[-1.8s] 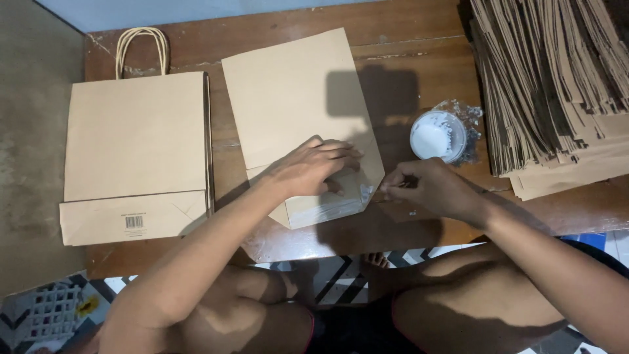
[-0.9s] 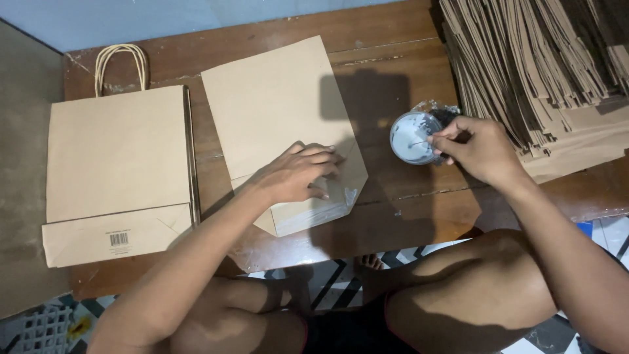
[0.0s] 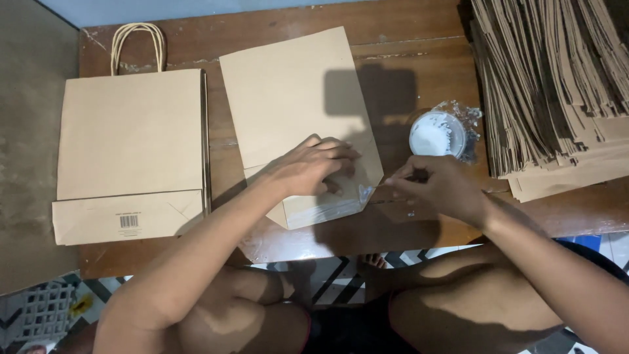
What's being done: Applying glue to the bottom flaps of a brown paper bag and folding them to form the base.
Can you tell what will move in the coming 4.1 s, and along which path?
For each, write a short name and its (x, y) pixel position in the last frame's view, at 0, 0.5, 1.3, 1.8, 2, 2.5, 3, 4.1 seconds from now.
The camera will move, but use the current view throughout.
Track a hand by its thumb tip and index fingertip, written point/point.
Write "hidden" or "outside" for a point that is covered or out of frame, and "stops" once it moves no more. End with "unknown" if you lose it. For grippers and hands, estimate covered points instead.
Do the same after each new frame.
thin glue applicator stick: (380, 184) (378, 196) (377, 189) (377, 183) (388, 180) (377, 186) (398, 178) (386, 196)
right hand: (393, 189)/(399, 186) (387, 203)/(399, 198) (387, 196)/(396, 194) (387, 192)/(397, 190) (397, 191)/(406, 185) (386, 194)/(392, 194) (416, 187)/(424, 185) (399, 203)/(414, 203)

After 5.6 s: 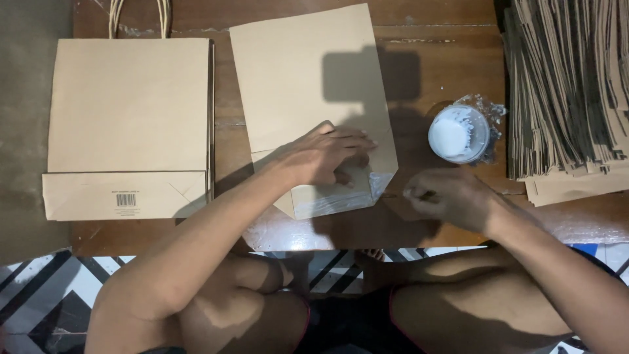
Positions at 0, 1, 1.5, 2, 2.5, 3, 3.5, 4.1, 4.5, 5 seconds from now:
brown paper bag without handles: (312, 106) (312, 106) (312, 106) (312, 106) (312, 106) (313, 103) (313, 104) (323, 107) stops
thin glue applicator stick: (398, 193) (393, 198) (389, 179) (392, 185) (393, 200) (491, 126) (456, 131) (460, 126) (493, 113) (408, 146)
left hand: (351, 186)/(366, 159) (353, 182)/(369, 156) (354, 186)/(367, 156) (353, 186)/(366, 162) (354, 182)/(368, 160) (323, 161)/(342, 134) (340, 159)/(348, 134) (293, 183)/(320, 153) (281, 189)/(326, 143) (286, 193)/(328, 139)
right hand: (411, 204)/(420, 202) (409, 209)/(420, 201) (411, 191)/(418, 187) (406, 193)/(416, 191) (410, 203)/(421, 204) (511, 134)/(516, 124) (470, 139)/(470, 129) (474, 131)/(471, 121) (515, 113)/(511, 105) (439, 137)/(433, 128)

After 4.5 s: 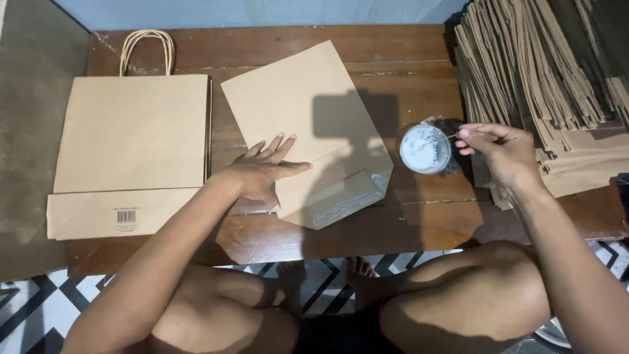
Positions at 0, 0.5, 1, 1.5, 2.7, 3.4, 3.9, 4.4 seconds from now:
thin glue applicator stick: (449, 137) (379, 166) (313, 204) (311, 212) (321, 218) (311, 208) (310, 210) (322, 213)
left hand: (266, 210)/(307, 167) (271, 214)/(310, 163) (280, 211)/(305, 158) (284, 218)/(303, 163) (288, 226)/(309, 167) (289, 227)/(308, 168) (281, 221)/(311, 169) (280, 219)/(309, 169)
right hand: (466, 136)/(463, 130) (404, 157)/(399, 150) (320, 197)/(324, 188) (324, 209)/(316, 203) (332, 223)/(330, 216) (327, 213)/(323, 208) (327, 213)/(325, 209) (334, 210)/(334, 204)

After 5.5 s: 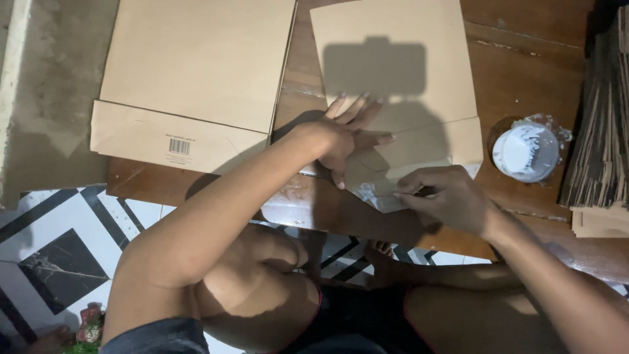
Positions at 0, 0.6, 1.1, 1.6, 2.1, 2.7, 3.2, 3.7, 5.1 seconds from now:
thin glue applicator stick: (387, 195) (398, 197) (394, 197) (380, 185) (384, 185) (370, 188) (380, 192) (382, 196) (396, 184)
left hand: (341, 189)/(387, 138) (340, 191)/(384, 139) (342, 192)/(381, 140) (342, 190)/(383, 139) (340, 192)/(384, 139) (332, 187)/(382, 138) (332, 187)/(381, 140) (333, 188)/(373, 144) (328, 184)/(388, 136)
right hand: (404, 200)/(408, 197) (414, 203)/(419, 194) (415, 202)/(417, 194) (398, 195)/(399, 189) (400, 196)/(398, 190) (387, 204)/(381, 199) (402, 206)/(395, 202) (403, 211)/(404, 206) (413, 198)/(405, 189)

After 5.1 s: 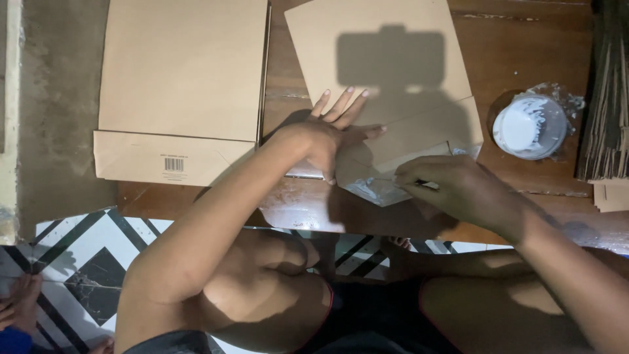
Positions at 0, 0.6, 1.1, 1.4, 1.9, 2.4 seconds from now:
thin glue applicator stick: (387, 178) (386, 177) (395, 189) (397, 191) (397, 195) (390, 178)
right hand: (406, 191)/(397, 182) (405, 196)/(402, 189) (410, 202)/(401, 197) (414, 204)/(406, 199) (417, 212)/(408, 206) (410, 192)/(401, 185)

